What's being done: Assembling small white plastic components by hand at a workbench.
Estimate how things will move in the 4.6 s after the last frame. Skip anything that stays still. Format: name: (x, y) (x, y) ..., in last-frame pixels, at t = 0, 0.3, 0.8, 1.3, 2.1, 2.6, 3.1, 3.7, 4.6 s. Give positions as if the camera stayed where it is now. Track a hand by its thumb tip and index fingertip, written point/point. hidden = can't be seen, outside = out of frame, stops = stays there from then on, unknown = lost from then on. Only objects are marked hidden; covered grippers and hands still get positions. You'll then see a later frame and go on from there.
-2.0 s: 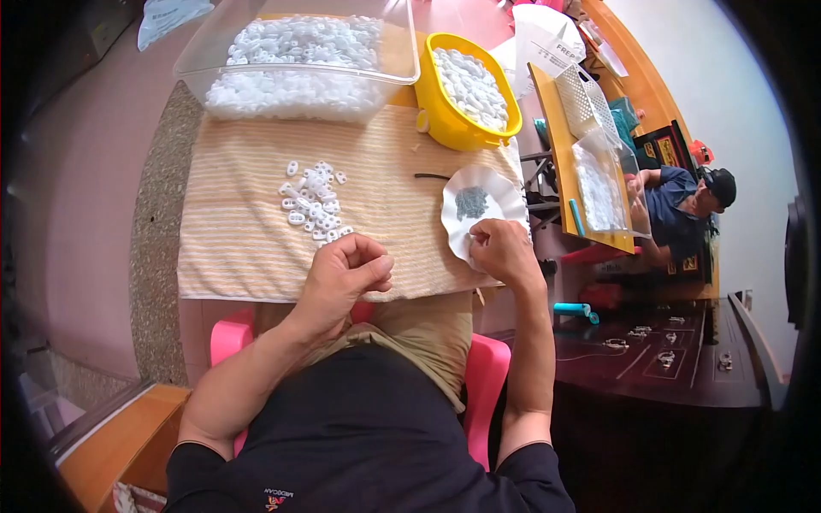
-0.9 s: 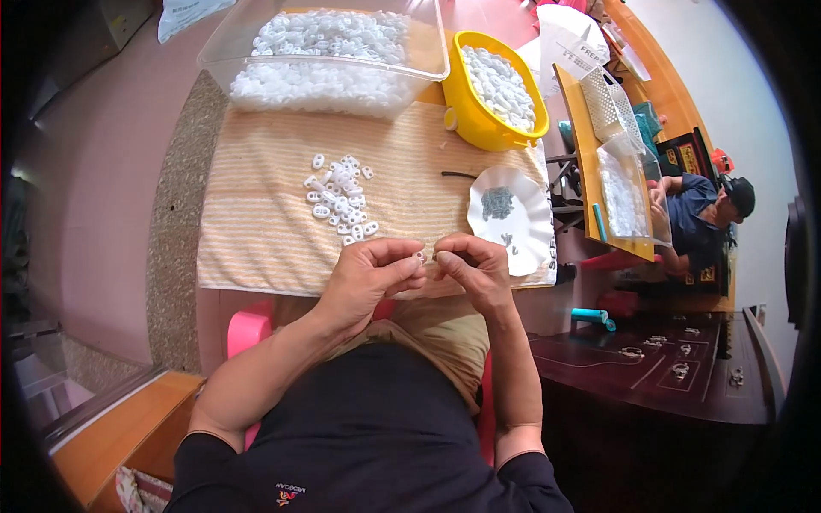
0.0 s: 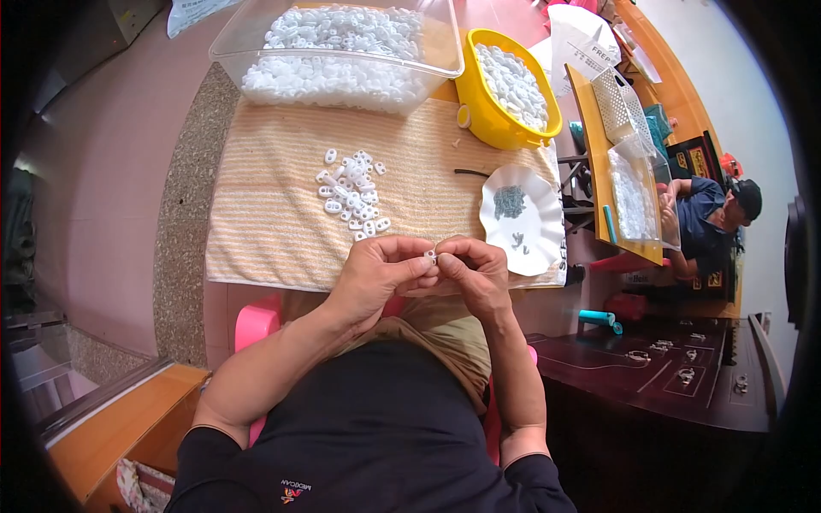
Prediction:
small white plastic insert: (430, 256) (430, 257) (431, 258) (432, 261) (431, 261) (431, 260) (432, 262) (430, 259) (454, 285)
left hand: (426, 259)/(433, 249) (426, 260)/(433, 252) (426, 261)/(433, 251) (429, 263)/(437, 255) (430, 262)/(436, 252) (429, 261)/(435, 254) (430, 264)/(435, 256) (428, 261)/(433, 254) (450, 288)/(457, 278)
right hand: (442, 257)/(438, 253) (441, 259)/(438, 254) (440, 260)/(435, 256) (441, 262)/(437, 261) (445, 261)/(436, 255) (444, 261)/(439, 257) (442, 261)/(436, 259) (443, 259)/(437, 254) (405, 230)/(402, 219)

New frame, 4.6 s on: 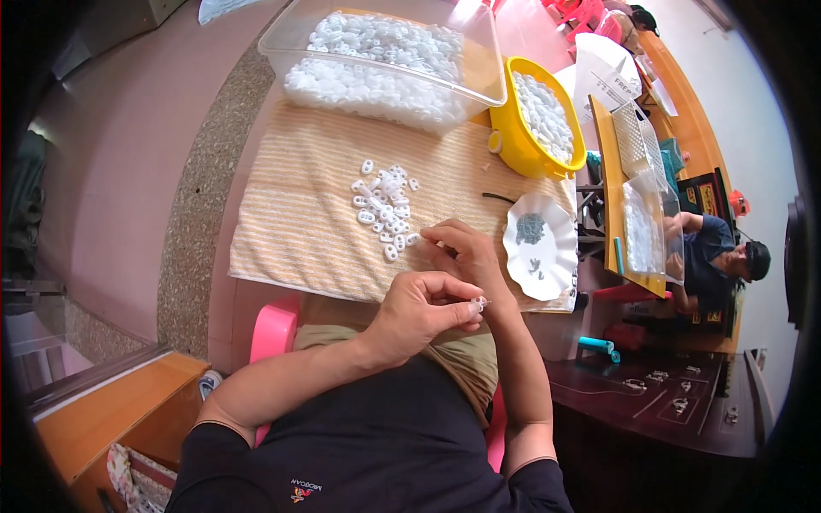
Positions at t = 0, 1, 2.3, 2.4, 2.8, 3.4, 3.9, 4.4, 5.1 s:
small white plastic insert: (478, 304) (468, 285) (449, 269) (448, 269) (448, 270) (449, 271) (452, 272) (457, 272) hidden
white oval plastic shell: (412, 240) hidden (465, 266) (463, 266) (461, 266) (458, 269) (461, 272) (467, 272) (466, 281)
left hand: (475, 307)/(481, 297) (465, 289)/(469, 280) (445, 272)/(448, 265) (446, 269)/(448, 265) (444, 271)/(447, 267) (446, 273)/(448, 268) (448, 273)/(450, 271) (454, 274)/(450, 272) (457, 282)/(452, 284)
right hand: (432, 247)/(430, 235) (448, 270)/(439, 243) (461, 277)/(461, 255) (462, 278)/(460, 255) (460, 281)/(457, 257) (456, 285)/(453, 261) (460, 287)/(456, 263) (466, 287)/(462, 260) (463, 298)/(461, 269)

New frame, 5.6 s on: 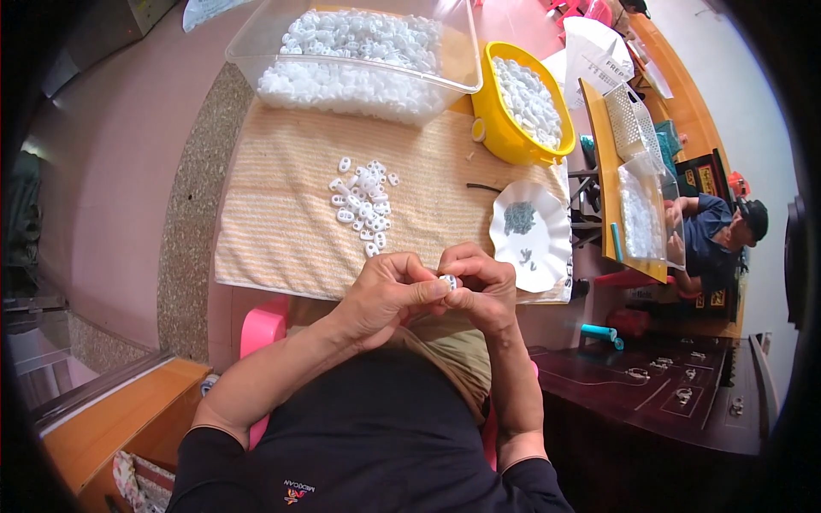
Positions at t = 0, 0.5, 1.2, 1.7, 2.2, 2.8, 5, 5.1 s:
white oval plastic shell: (449, 282) (455, 263) hidden hidden hidden hidden hidden hidden
left hand: (440, 283)/(436, 283) (436, 266)/(437, 267) (442, 270)/(443, 270) (461, 298)/(458, 300) (461, 295)/(458, 299) (446, 272)/(443, 274) unknown
right hand: (443, 296)/(443, 269) (448, 268)/(453, 257) (528, 153)/(529, 138) (405, 227)/(399, 215) (408, 214)/(405, 204) (409, 190)/(413, 184) (526, 248)/(524, 245) (525, 249)/(525, 247)

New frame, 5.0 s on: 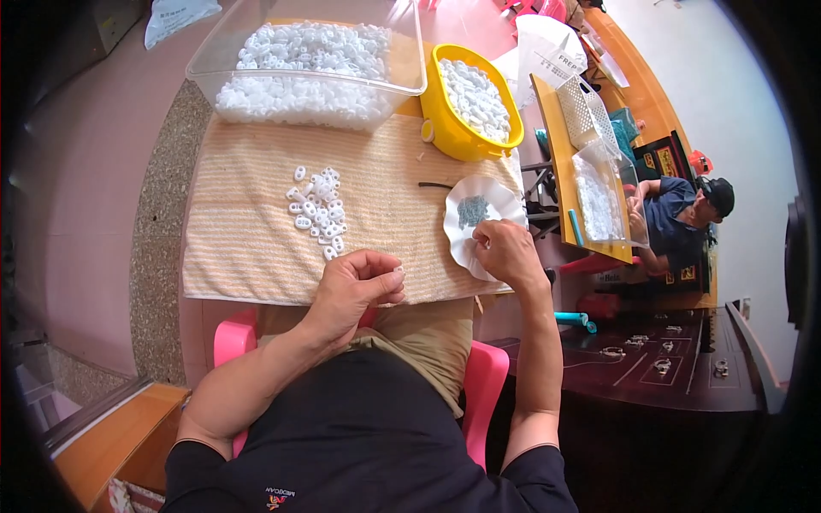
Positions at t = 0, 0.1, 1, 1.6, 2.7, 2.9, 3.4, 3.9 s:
right hand: (482, 240)/(481, 237) (482, 241)/(481, 239) (485, 250)/(487, 243) (465, 254)/(465, 254) (415, 273)/(411, 269) stops

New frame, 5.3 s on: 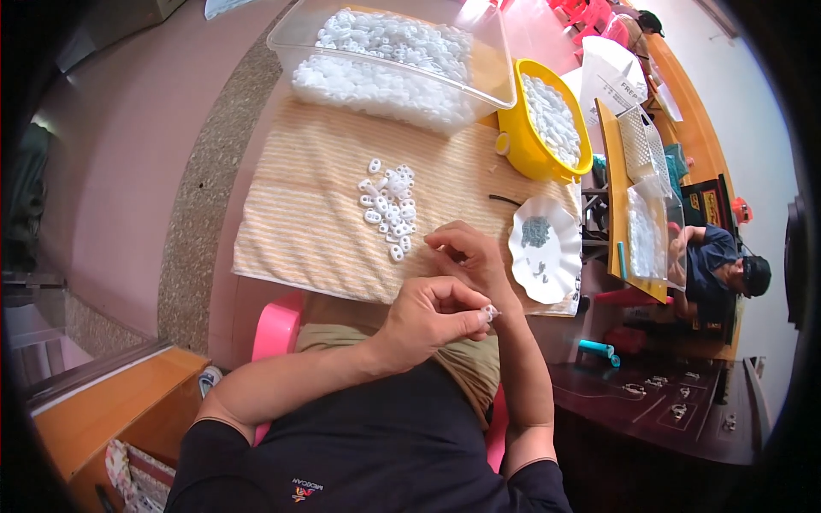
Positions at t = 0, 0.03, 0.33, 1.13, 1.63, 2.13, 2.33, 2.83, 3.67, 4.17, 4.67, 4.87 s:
small white plastic insert: (490, 312) (491, 314) (490, 318) (492, 318) (485, 307) (481, 302) (476, 293) (461, 274) stops
white oval plastic shell: (396, 253) (396, 253) (396, 253) (422, 248) hidden hidden hidden (466, 261) (470, 273) (470, 275) stops
left hand: (482, 315)/(484, 307) (482, 316)/(484, 309) (485, 319)/(489, 311) (487, 322)/(494, 315) (481, 314)/(483, 305) (477, 306)/(479, 297) (473, 296)/(474, 290) (455, 275)/(457, 268) stops
right hand: (437, 257)/(435, 244) (433, 257)/(431, 243) (416, 256)/(410, 240) (426, 260)/(429, 250) (453, 261)/(453, 238) (451, 251)/(449, 237) (452, 256)/(451, 239) (464, 271)/(465, 251) (467, 284)/(465, 261) (468, 285)/(465, 263) (465, 288)/(462, 265) (464, 290)/(459, 267)

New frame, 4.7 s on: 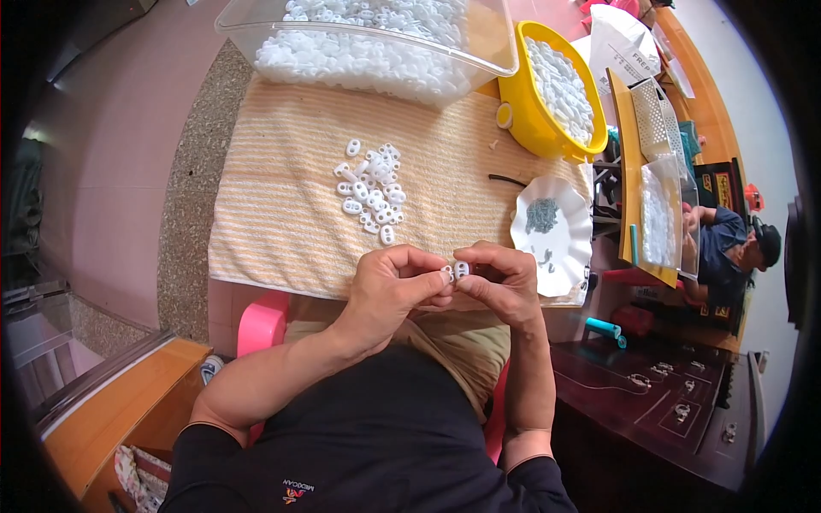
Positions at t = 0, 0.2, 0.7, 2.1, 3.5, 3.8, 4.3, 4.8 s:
right hand: (460, 283)/(457, 256) (459, 284)/(454, 258) (459, 285)/(452, 260) (463, 290)/(460, 266) (464, 211)/(463, 199) (416, 237)/(412, 223) (407, 226)/(406, 217) (457, 254)/(452, 252)

